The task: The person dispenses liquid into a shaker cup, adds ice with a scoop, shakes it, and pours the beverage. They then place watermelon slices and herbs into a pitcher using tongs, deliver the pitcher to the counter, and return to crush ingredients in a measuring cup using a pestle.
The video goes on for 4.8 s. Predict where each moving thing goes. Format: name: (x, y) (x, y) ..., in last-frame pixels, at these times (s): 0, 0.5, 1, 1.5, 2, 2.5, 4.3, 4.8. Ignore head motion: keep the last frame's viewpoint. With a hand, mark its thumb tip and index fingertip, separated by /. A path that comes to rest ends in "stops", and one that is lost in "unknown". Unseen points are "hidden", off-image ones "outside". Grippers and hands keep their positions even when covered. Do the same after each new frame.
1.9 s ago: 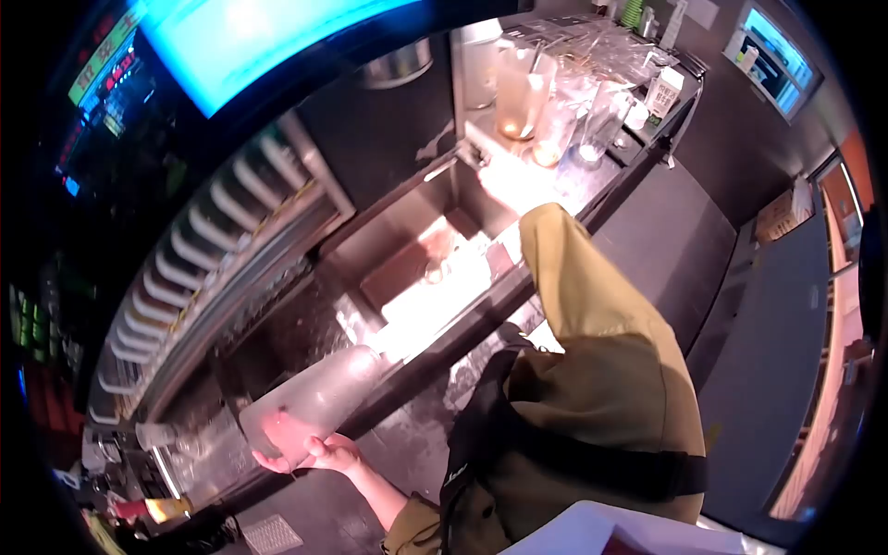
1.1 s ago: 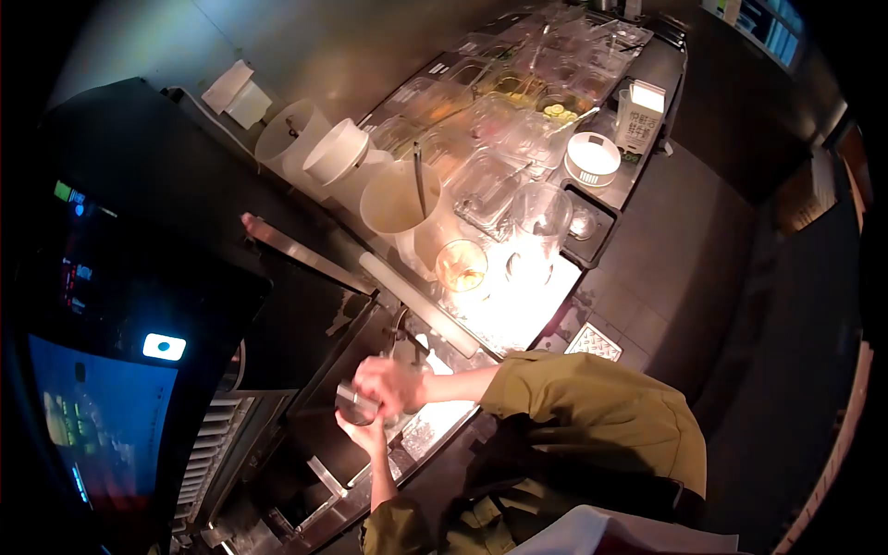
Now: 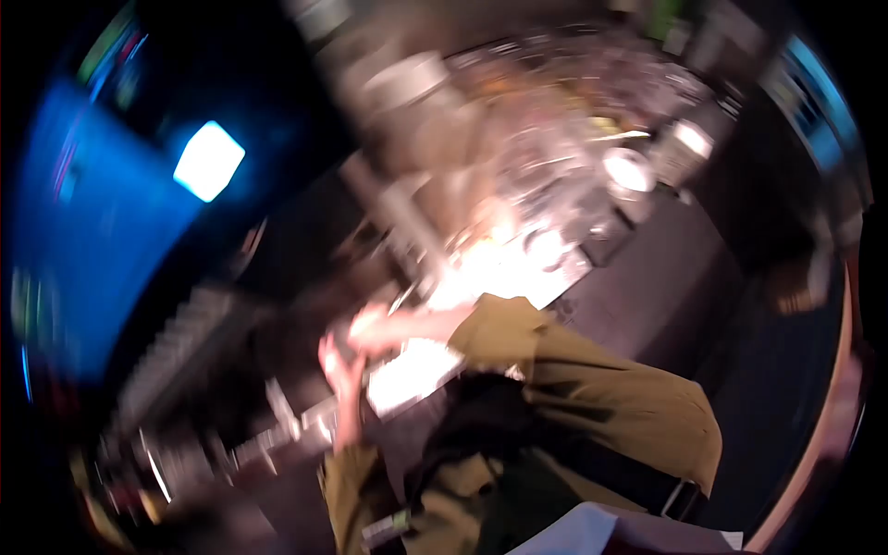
clear plastic shaker cup: (352, 341) (340, 344) (336, 346) (349, 335) (354, 327) (353, 326) (346, 329) (331, 355)
left hand: (367, 351)/(331, 333) (357, 350)/(320, 337) (358, 354)/(327, 337) (363, 345)/(326, 327) (371, 339)/(336, 325) (372, 333)/(334, 323) (307, 341)/(311, 351) (337, 356)/(338, 344)
right hand: (380, 348)/(379, 344) (361, 341)/(353, 334) (363, 360)/(366, 350) (366, 346)/(361, 333) (361, 345)/(358, 334) (363, 340)/(360, 329) (400, 242)/(399, 223) (393, 237)/(408, 215)

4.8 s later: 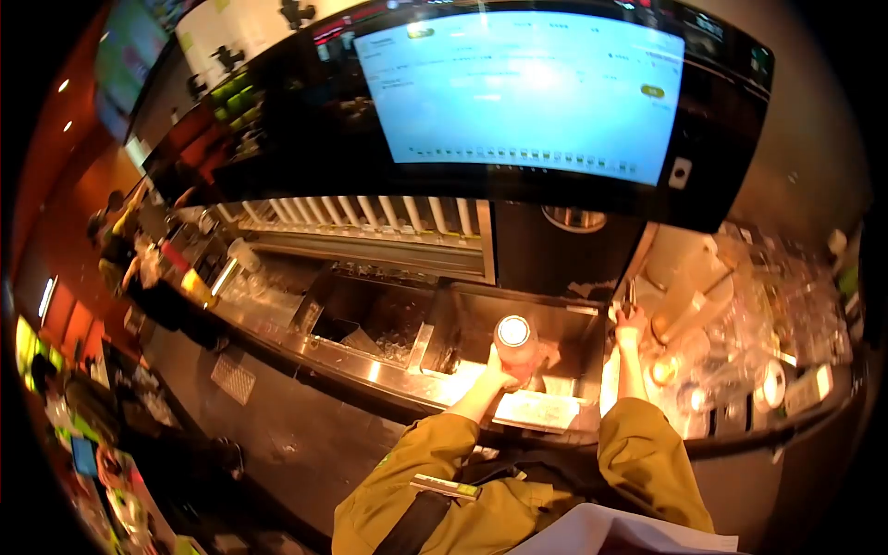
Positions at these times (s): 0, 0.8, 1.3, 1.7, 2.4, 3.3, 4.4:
clear plastic shaker cup: (515, 347) (300, 432) (284, 409) (288, 382) (280, 389) (253, 321) (272, 342)
metal ice scoop: hidden hidden (369, 340) (356, 339) (390, 315) (333, 294) (328, 318)
left hand: (520, 352)/(525, 345) (288, 431)/(274, 417) (294, 417)/(275, 413) (294, 388)/(278, 383) (290, 395)/(270, 391) (279, 328)/(266, 294) (274, 351)/(244, 325)
right hand: (617, 311)/(635, 305) (372, 328)/(367, 326) (360, 351)/(363, 352) (356, 355)/(361, 354) (393, 314)/(401, 307) (342, 280)/(351, 283) (342, 320)/(345, 321)

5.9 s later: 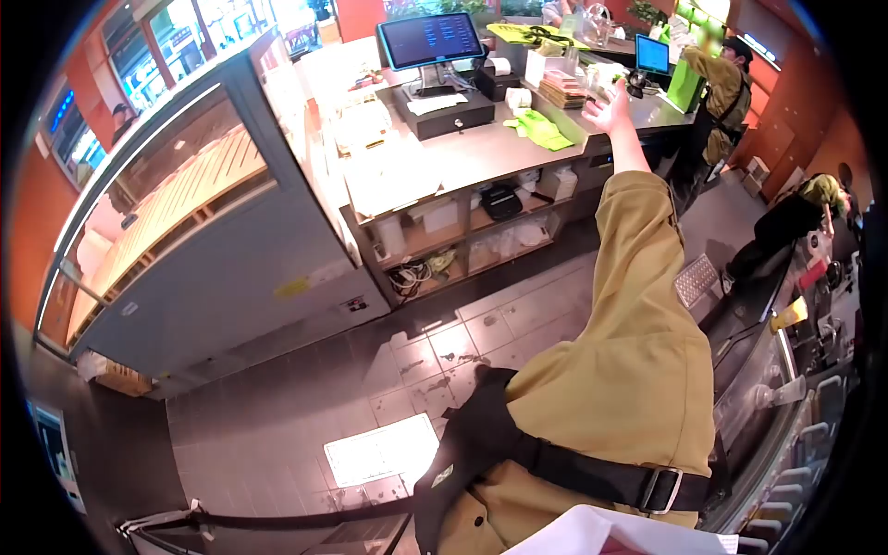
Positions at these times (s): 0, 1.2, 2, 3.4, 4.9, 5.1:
glass pitcher with ladle: hidden (620, 17) (612, 28) (606, 140) hidden hidden
left hand: (287, 543)/outside (585, 51)/(582, 52) (605, 9)/(594, 8) (601, 174)/(604, 175) (137, 530)/(143, 536) (131, 543)/(133, 551)
right hand: (622, 76)/(605, 90) (650, 83)/(649, 84) (653, 108)/(651, 104) (566, 121)/(557, 114) (120, 515)/(124, 519) (139, 552)/(143, 554)

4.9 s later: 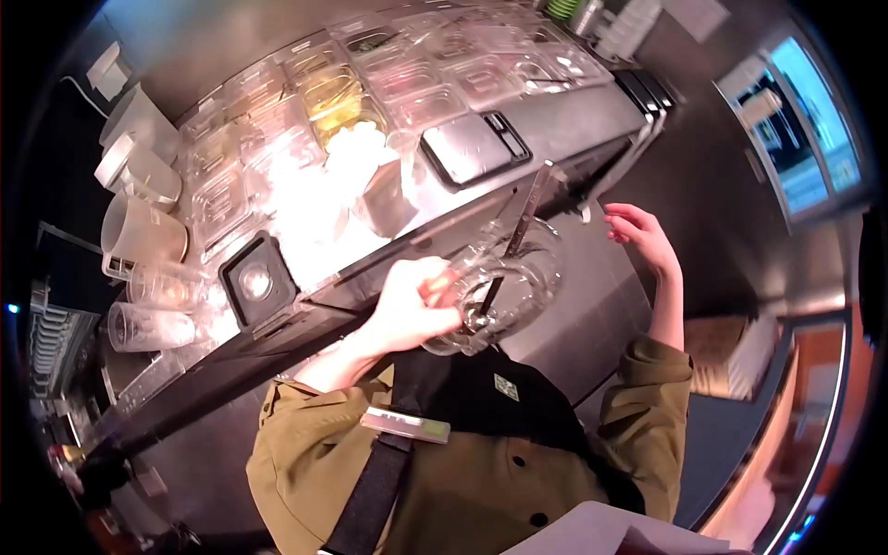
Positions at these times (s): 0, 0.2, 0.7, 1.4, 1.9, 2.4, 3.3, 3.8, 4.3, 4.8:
glass pitcher with ladle: (502, 277) (543, 76) (482, 13) (477, 71) (491, 56) (493, 68) (507, 56) (529, 33) (535, 111) (589, 191)
metal tongs: hidden hidden (326, 95) (366, 122) (428, 67) (375, 41) (366, 89) (489, 86) hidden hidden
left hand: (457, 312)/(437, 302) (497, 213)/(468, 198) (537, 121)/(521, 125) (546, 157)/(556, 173) (531, 170)/(536, 176) (554, 179)/(554, 181) (543, 171)/(542, 178) (548, 162)/(542, 163) (566, 216)/(568, 225) (576, 275)/(577, 285)
right hand: (615, 213)/(607, 204) (566, 127)/(561, 128) (341, 92)/(338, 92) (376, 111)/(379, 109) (445, 34)/(428, 35) (398, 27)/(384, 28) (382, 76)/(375, 80) (492, 60)/(475, 60) (386, 121)/(381, 118) (590, 169)/(592, 167)

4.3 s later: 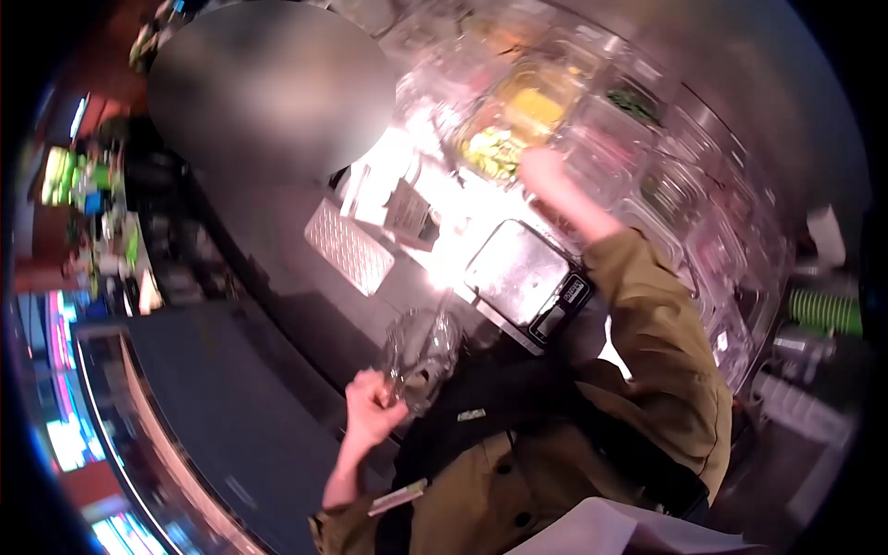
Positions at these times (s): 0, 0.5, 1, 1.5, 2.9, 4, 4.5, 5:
glass pitcher with ladle: (420, 355) (398, 392) (368, 442) (416, 457) (380, 460) (434, 436) (500, 398) (556, 344)
metal tongs: hidden hidden hidden hidden hidden hidden (679, 390) (637, 334)
steel refrigerator door: hidden hidden (563, 436) (600, 472) (631, 452) stops
clear tub of watermelon slices: hidden hidden hidden hidden (567, 448) (642, 371) stops
left hand: (398, 402)/(376, 405) (379, 419)/(367, 420) (338, 443)/(334, 446) (403, 458)/(395, 461) (360, 468)/(354, 470) (405, 477)/(398, 478) (439, 440)/(422, 433) (528, 332)/(513, 344)
right hand: (521, 173)/(527, 166) (584, 414)/(586, 416) (562, 445)/(554, 449) (589, 518)/(591, 520) (583, 530)/(578, 524) (505, 153)/(503, 147) (700, 412)/(710, 397) (656, 352)/(659, 343)

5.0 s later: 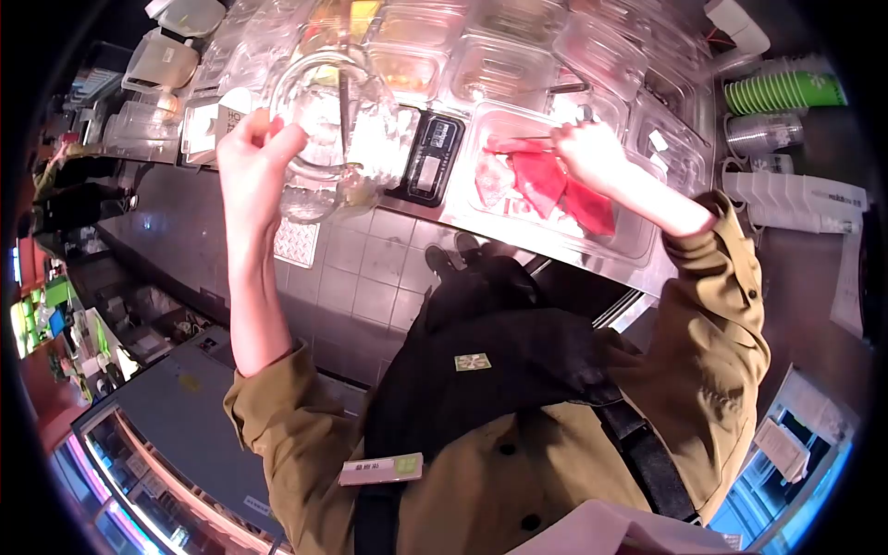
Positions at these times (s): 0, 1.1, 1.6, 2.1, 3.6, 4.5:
glass pitcher with ladle: (340, 132) (317, 122) (307, 120) (303, 115) (318, 114) (322, 116)
metal tongs: (527, 143) (526, 148) (539, 144) (371, 83) (516, 164) (513, 167)
watermelon slice: hidden hidden (499, 147) (321, 104) (339, 95) (343, 103)
left hand: (295, 131)/(280, 146) (314, 85)/(299, 101) (291, 91)/(292, 96) (274, 107)/(281, 105) stops
right hand: (561, 153)/(561, 142) (541, 158)/(568, 153) (562, 157)/(574, 153) (424, 94)/(410, 55) (541, 182)/(546, 166) (532, 179)/(545, 183)

